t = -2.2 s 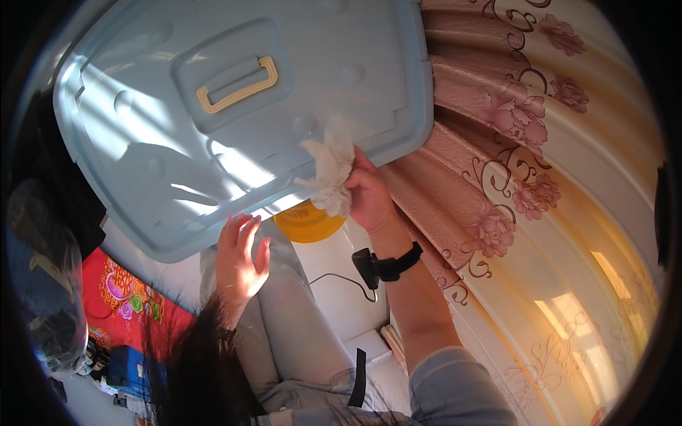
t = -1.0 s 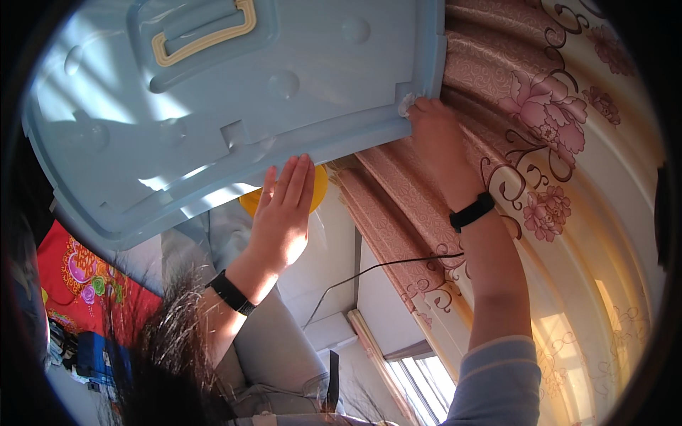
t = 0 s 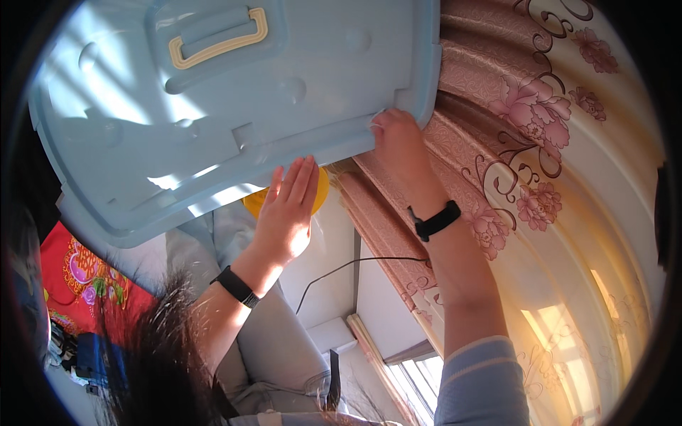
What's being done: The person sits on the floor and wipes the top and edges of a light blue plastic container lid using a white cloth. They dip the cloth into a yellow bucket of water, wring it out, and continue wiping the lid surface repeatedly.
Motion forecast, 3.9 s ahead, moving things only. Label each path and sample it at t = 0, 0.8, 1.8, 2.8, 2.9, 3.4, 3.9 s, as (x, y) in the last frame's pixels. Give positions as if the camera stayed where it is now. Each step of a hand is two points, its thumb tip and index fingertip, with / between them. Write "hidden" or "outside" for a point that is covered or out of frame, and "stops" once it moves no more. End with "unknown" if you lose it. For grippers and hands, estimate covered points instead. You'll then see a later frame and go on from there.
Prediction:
crumpled white wipe: (378, 119) (265, 146) (388, 99) (345, 115) (358, 95) (293, 73) (261, 119)
left hand: (301, 209)/(315, 169) (239, 223)/(229, 191) (235, 232)/(229, 189) (240, 233)/(231, 189) (240, 233)/(233, 189) (243, 230)/(237, 190) (235, 230)/(230, 195)
right hand: (376, 127)/(376, 126) (273, 148)/(275, 141) (387, 119)/(382, 108) (354, 115)/(355, 103) (354, 108)/(357, 93) (298, 107)/(290, 85) (269, 146)/(263, 133)

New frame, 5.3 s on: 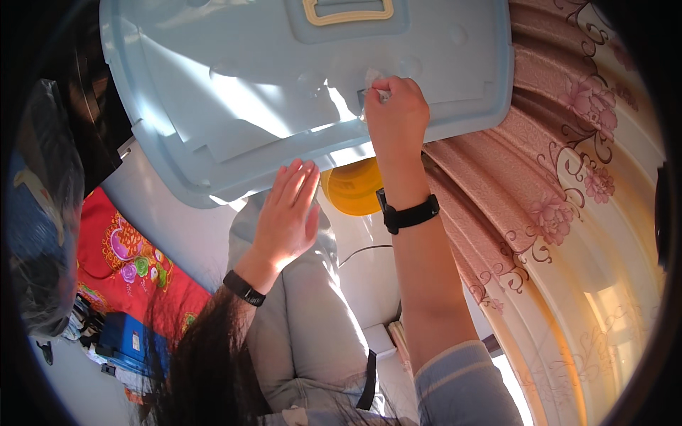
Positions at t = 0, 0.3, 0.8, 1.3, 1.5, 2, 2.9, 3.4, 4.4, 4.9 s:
crumpled white wipe: (374, 85) (377, 102) (365, 99) (392, 139) (368, 127) (369, 94) (391, 129) (364, 148) (398, 115) (197, 179)
left hand: (314, 206)/(319, 168) (314, 205)/(319, 168) (314, 207)/(320, 167) (313, 206)/(319, 167) (312, 207)/(318, 167) (313, 208)/(317, 167) (311, 208)/(317, 168) (307, 208)/(311, 171) (197, 205)/(174, 187) (168, 201)/(162, 180)
right hand: (374, 91)/(377, 88) (380, 112)/(382, 109) (367, 100)/(369, 89) (397, 124)/(394, 112) (382, 115)/(384, 104) (353, 110)/(364, 91) (404, 118)/(396, 108) (376, 114)/(374, 105) (400, 128)/(399, 116) (200, 185)/(201, 170)

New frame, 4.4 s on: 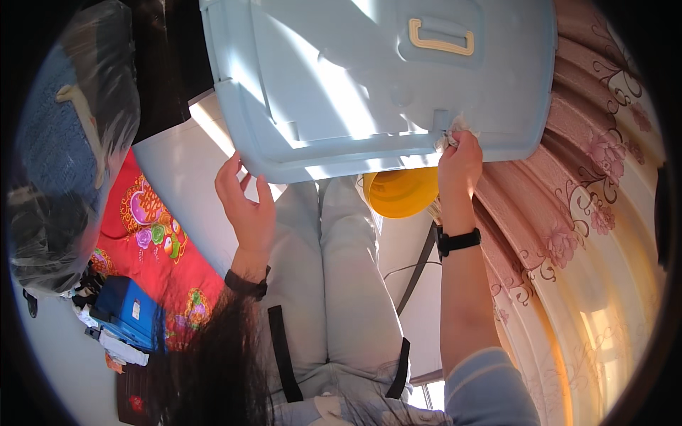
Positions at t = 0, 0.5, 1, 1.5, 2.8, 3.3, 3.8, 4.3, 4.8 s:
crumpled white wipe: (452, 134) (266, 153) (247, 93) (270, 176) (235, 72) (262, 90) (259, 73) (204, 23) (201, 17)
left hand: (260, 177)/(241, 155) (232, 167)/(226, 146) (223, 179)/(228, 164) (225, 185)/(234, 172) (248, 171)/(228, 150) (266, 157)/(243, 133) stops
right hand: (452, 146)/(452, 136) (269, 159)/(271, 145) (257, 78)/(250, 55) (286, 192)/(268, 187) (239, 65)/(234, 54) (268, 80)/(255, 77) (263, 55)/(255, 56) (233, 40)/(219, 38) (215, 19)/(210, 19)

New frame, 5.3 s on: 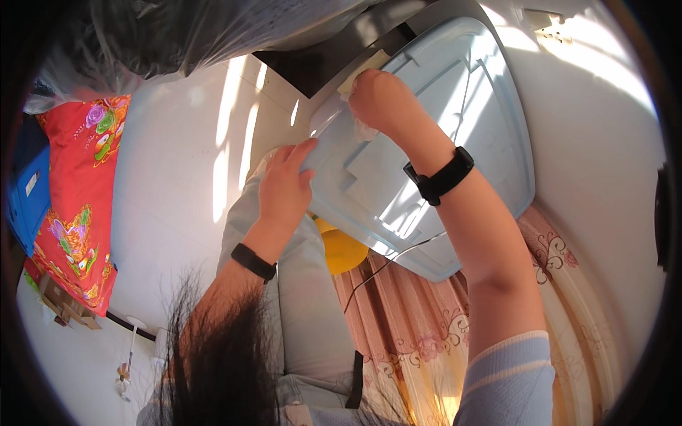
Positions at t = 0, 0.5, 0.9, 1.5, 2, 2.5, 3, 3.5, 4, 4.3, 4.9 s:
crumpled white wipe: (358, 115) (387, 102) (347, 97) (353, 111) (372, 117) (354, 107) (395, 166) (352, 95) (373, 73) (387, 59) (415, 33)
left hand: (307, 174)/(312, 143) (310, 174)/(315, 143) (308, 174)/(313, 143) (307, 174)/(312, 143) (307, 174)/(313, 143) (307, 175)/(312, 143) (331, 152)/(327, 129) (338, 116)/(331, 107) (341, 105)/(342, 103) (339, 106)/(340, 103) (351, 97)/(345, 102)
right hand: (361, 106)/(358, 103) (368, 83)/(366, 89) (354, 119)/(354, 104) (353, 107)/(359, 106) (386, 100)/(378, 98) (360, 111)/(358, 106) (392, 138)/(387, 146) (362, 97)/(362, 97) (355, 84)/(357, 82) (357, 89)/(359, 82) (401, 64)/(396, 53)

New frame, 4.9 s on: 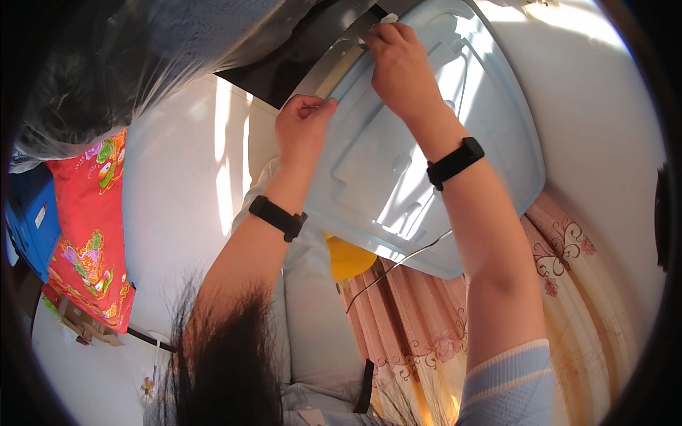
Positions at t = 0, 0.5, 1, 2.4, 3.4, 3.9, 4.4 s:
crumpled white wipe: (386, 21) (385, 109) (375, 86) (309, 195) (339, 245) (309, 179) hidden
left hand: (329, 100)/(325, 105) (310, 92)/(304, 92) (357, 108)/(331, 71) (300, 166)/(297, 135) (281, 202)/(275, 188) (282, 192)/(276, 176) (284, 190)/(275, 175)
right hand: (376, 57)/(369, 46) (395, 93)/(398, 80) (364, 121)/(365, 92) (315, 206)/(307, 196) (346, 250)/(344, 228) (302, 194)/(305, 180) (326, 220)/(324, 210)

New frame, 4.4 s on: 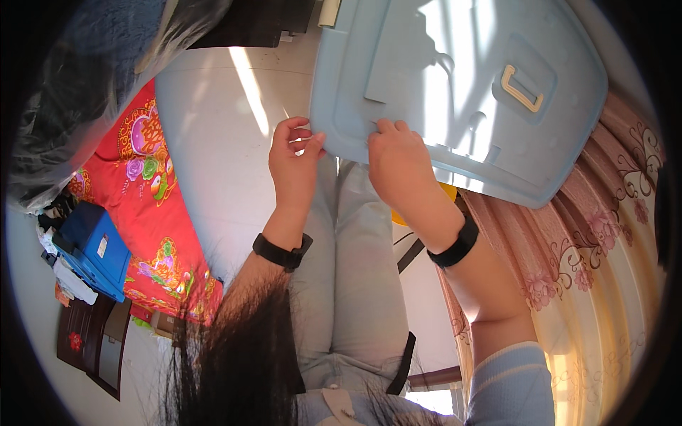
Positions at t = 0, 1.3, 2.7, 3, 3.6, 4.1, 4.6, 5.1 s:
crumpled white wipe: hidden (407, 115) (387, 145) (396, 161) (416, 132) (378, 103) (376, 104) (405, 106)
crumpled white wipe: hidden hidden hidden hidden (346, 164) (350, 143) (351, 142) (326, 145)
left hand: (322, 135)/(308, 122) (323, 135)/(309, 124) (379, 156)/(378, 131) (378, 170)/(381, 157) (363, 161)/(347, 149) (358, 151)/(348, 137) (360, 150)/(347, 136) (344, 146)/(328, 133)
right hand: (379, 156)/(375, 145) (401, 144)/(392, 127) (384, 165)/(409, 129) (396, 186)/(413, 134) (404, 132)/(414, 119) (412, 134)/(404, 122) (394, 123)/(378, 107) (412, 113)/(402, 98)

